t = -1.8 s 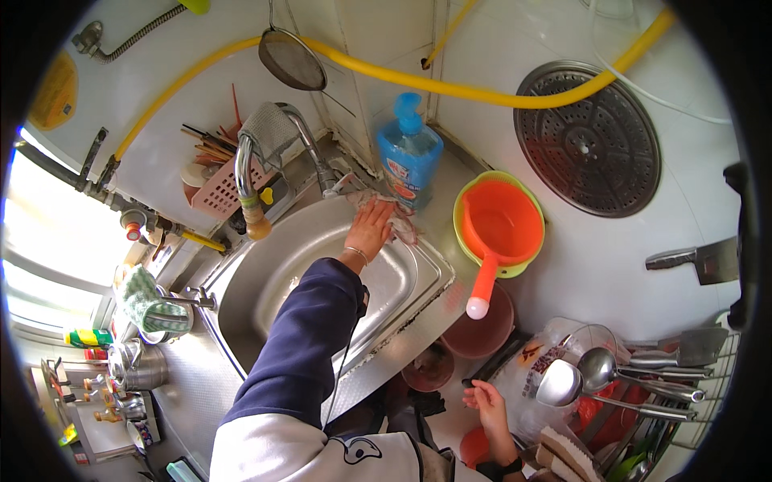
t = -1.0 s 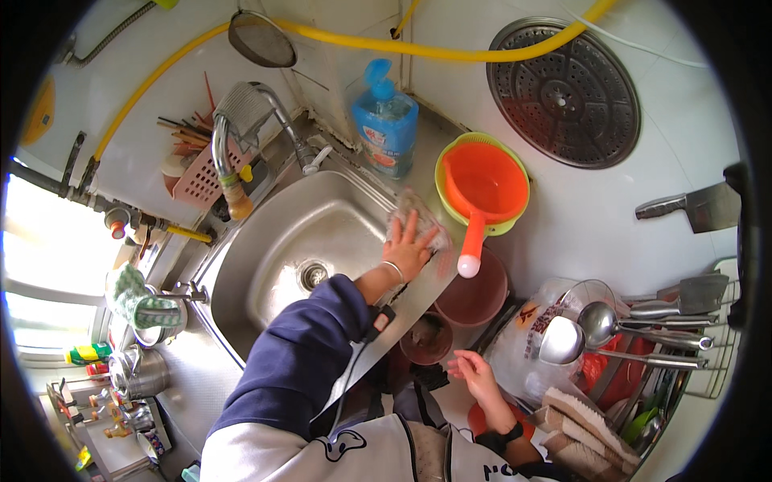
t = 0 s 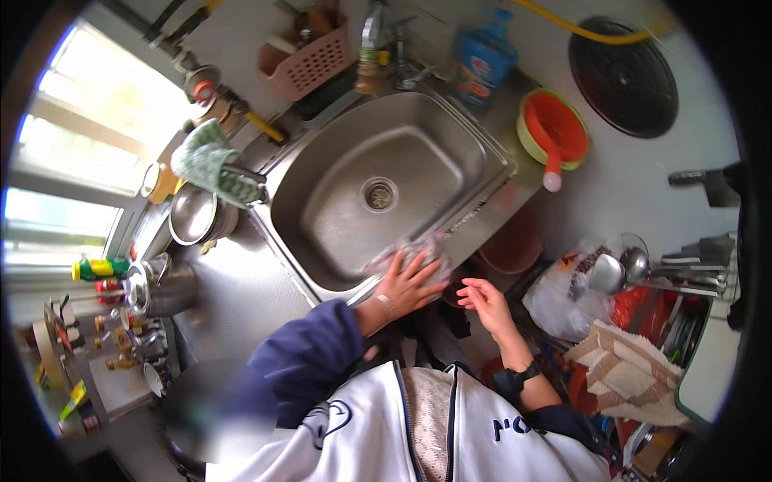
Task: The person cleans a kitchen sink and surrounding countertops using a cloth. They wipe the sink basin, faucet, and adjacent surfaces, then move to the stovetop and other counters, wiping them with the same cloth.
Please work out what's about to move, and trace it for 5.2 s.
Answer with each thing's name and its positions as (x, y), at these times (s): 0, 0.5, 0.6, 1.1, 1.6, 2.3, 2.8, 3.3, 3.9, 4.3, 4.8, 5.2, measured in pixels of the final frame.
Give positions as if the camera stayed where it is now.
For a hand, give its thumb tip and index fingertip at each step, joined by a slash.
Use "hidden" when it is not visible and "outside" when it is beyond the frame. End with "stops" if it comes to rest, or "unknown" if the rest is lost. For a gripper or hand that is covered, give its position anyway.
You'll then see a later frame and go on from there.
pinkish-grey cleaning cloth: (413, 257) (283, 248) (273, 236) (275, 245) (274, 238) (275, 234) (272, 231) (271, 230) (265, 230) (265, 230) (271, 229) (273, 233)
metal drain strainer basket: (380, 194) (380, 194) (380, 194) (390, 201) (376, 204) (353, 211) (363, 193) (498, 275) (462, 277) (481, 295) (485, 281) (381, 198)
left hand: (429, 301)/(446, 284) (300, 271)/(290, 247) (299, 253)/(290, 235) (305, 257)/(301, 246) (303, 255)/(301, 245) (305, 251)/(302, 244) (303, 250)/(300, 242) (286, 247)/(286, 238) (262, 246)/(259, 234) (265, 246)/(263, 236) (287, 251)/(287, 243) (308, 253)/(303, 247)
right hand: (469, 287)/(463, 282) (417, 212)/(412, 207) (391, 197)/(388, 188) (403, 202)/(400, 202) (383, 200)/(383, 198) (360, 224)/(350, 202) (375, 208)/(365, 167) (490, 297)/(508, 254) (466, 285)/(477, 270) (475, 302)/(488, 284) (476, 303)/(505, 263) (393, 213)/(388, 180)

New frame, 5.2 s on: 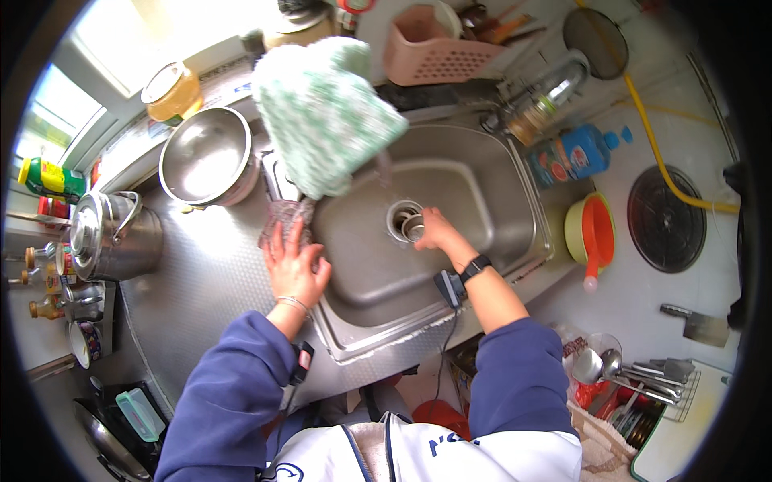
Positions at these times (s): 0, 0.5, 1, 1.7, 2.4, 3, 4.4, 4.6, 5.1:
pinkish-grey cleaning cloth: (287, 223) (292, 222) (400, 217) (429, 188) (444, 195) (450, 195) (460, 170) (462, 169) (478, 183)
chrome faucet lever: (508, 137) (508, 137) (516, 141) (530, 138) stops
left hand: (322, 263)/(319, 253) (317, 253)/(313, 239) (380, 184)/(373, 190) (424, 182)/(426, 183) (462, 196)/(456, 189) (416, 155)/(427, 172) (467, 177)/(447, 163) (460, 159)/(446, 156) (432, 175)/(421, 170)
right hand: (417, 247)/(422, 210) (468, 222)/(479, 185) (517, 159)/(523, 140) (440, 173)/(417, 176) (447, 197)/(442, 169) (474, 190)/(471, 177) (473, 154)/(462, 147) (478, 154)/(475, 144) (527, 170)/(524, 163)

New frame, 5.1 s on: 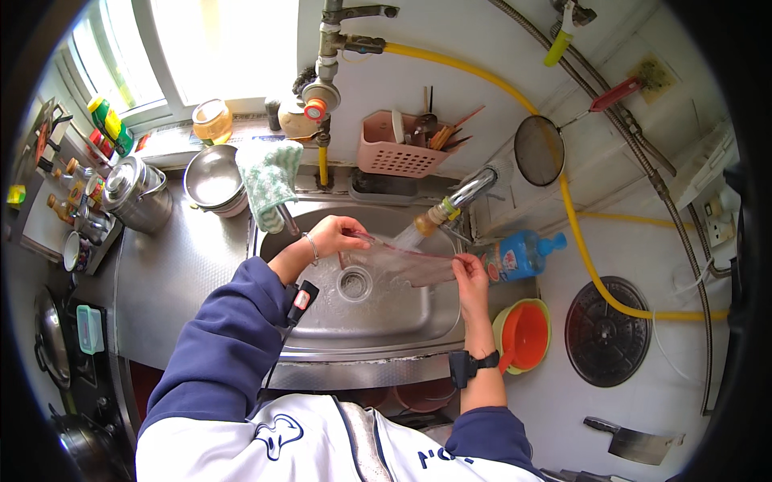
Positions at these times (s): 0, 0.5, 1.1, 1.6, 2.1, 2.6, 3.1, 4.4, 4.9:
pinkish-grey cleaning cloth: (404, 263) (392, 254) (379, 256) (362, 267) (354, 287) (358, 295) (364, 285) (359, 287) (373, 310)
left hand: (366, 245)/(362, 240) (381, 238)/(372, 236) (387, 250)/(389, 241) (373, 265)/(373, 254) (351, 276)/(353, 269) (357, 288)/(381, 268) (352, 298)/(362, 271) (365, 301)/(360, 291) (349, 312)/(340, 300)
right hand: (454, 262)/(455, 256) (411, 247)/(411, 240) (462, 242)/(461, 241) (378, 285)/(401, 241) (368, 268)/(349, 281) (352, 307)/(355, 306) (364, 294)/(368, 295) (363, 281)/(366, 277) (368, 322)/(377, 308)

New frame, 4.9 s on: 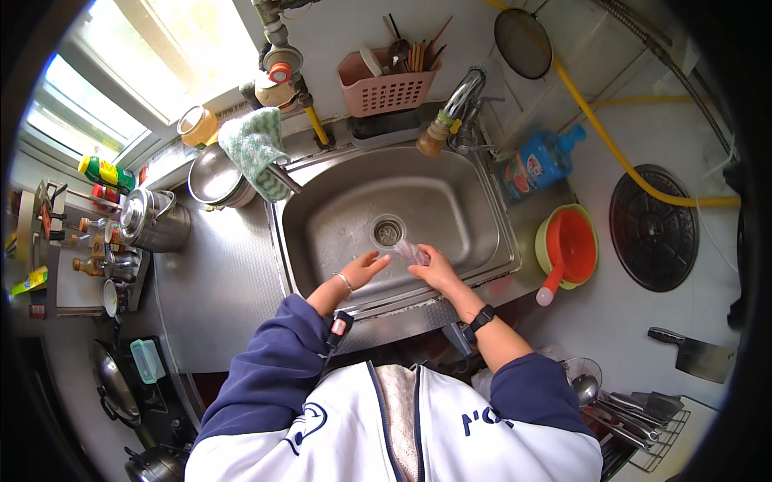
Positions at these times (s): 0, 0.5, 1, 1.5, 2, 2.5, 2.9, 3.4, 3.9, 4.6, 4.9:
pinkish-grey cleaning cloth: (411, 253) (399, 253) (392, 264) (275, 277) (264, 267) (213, 314) (227, 296) (172, 312) (274, 218) (312, 265) (269, 207)
left hand: (387, 261)/(376, 252) (360, 280)/(360, 257) (383, 255)/(385, 251) (234, 314)/(235, 298) (299, 261)/(282, 241) (230, 305)/(217, 291) (251, 296)/(240, 278) (182, 301)/(168, 295) (297, 216)/(295, 202) (311, 273)/(311, 254) (280, 207)/(280, 200)
right hand: (409, 266)/(415, 250) (442, 235)/(433, 238) (413, 270)/(412, 260) (324, 320)/(312, 311) (362, 306)/(360, 292) (371, 298)/(370, 288) (363, 297)/(363, 288) (393, 307)/(393, 298) (410, 323)/(411, 311) (458, 324)/(458, 316) (462, 329)/(461, 319)

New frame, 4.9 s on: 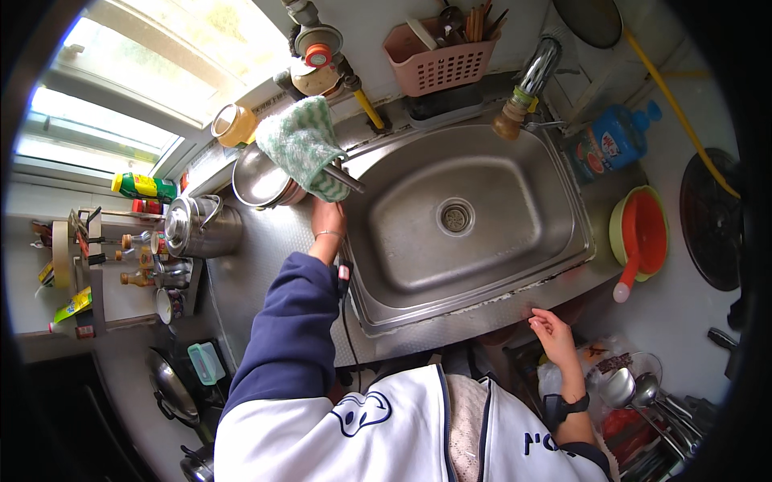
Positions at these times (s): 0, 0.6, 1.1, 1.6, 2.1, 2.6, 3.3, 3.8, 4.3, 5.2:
pinkish-grey cleaning cloth: (326, 200) (360, 144) (347, 161) (349, 186) (365, 178) (355, 222) (402, 181) (345, 209) (391, 310) (501, 294)
left hand: (338, 199)/(336, 191) (371, 173)/(367, 154) (360, 188)/(361, 167) (352, 207)/(350, 185) (367, 182)/(369, 159) (334, 225)/(336, 207) (412, 185)/(414, 179) (336, 226)/(345, 215) (378, 338)/(386, 327) (496, 328)/(519, 323)
right hand: (535, 323)/(534, 312) (531, 323)/(529, 312) (547, 329)/(547, 318) (555, 330)/(556, 319) (548, 326)/(548, 314) (539, 329)/(540, 319) (545, 346)/(547, 336) (518, 334)/(520, 321) (520, 350)/(523, 337) (543, 359)/(546, 348)

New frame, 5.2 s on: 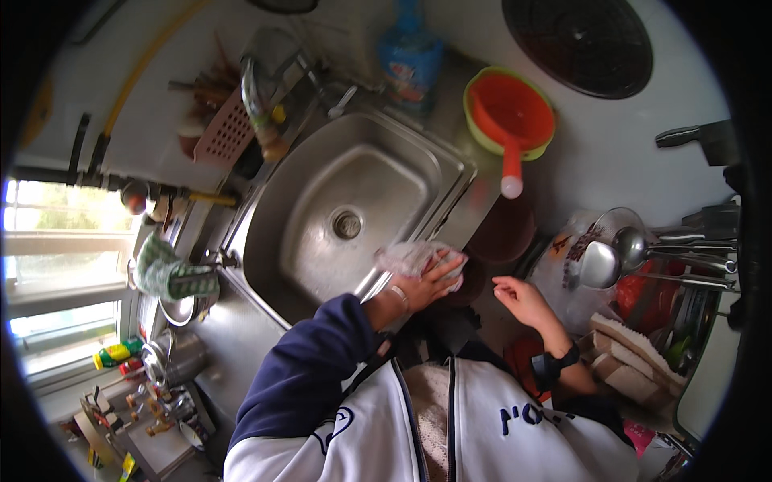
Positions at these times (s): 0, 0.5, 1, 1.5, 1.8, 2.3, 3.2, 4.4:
pinkish-grey cleaning cloth: (421, 263) (403, 134) (376, 129) (449, 202) (375, 306) (300, 267) (385, 251) (277, 349)
left hand: (438, 293)/(457, 275) (408, 148)/(415, 128) (404, 137)/(401, 119) (460, 238)/(469, 221) (377, 332)/(388, 313) (275, 257)/(285, 251) (380, 253)/(385, 246) (289, 349)/(260, 347)
right hand: (498, 293)/(496, 280) (524, 290)/(524, 279) (513, 287)/(512, 276) (497, 289)/(496, 277) (469, 291)/(467, 279) (390, 237)/(385, 224) (386, 237)/(383, 227) (292, 299)/(286, 286)

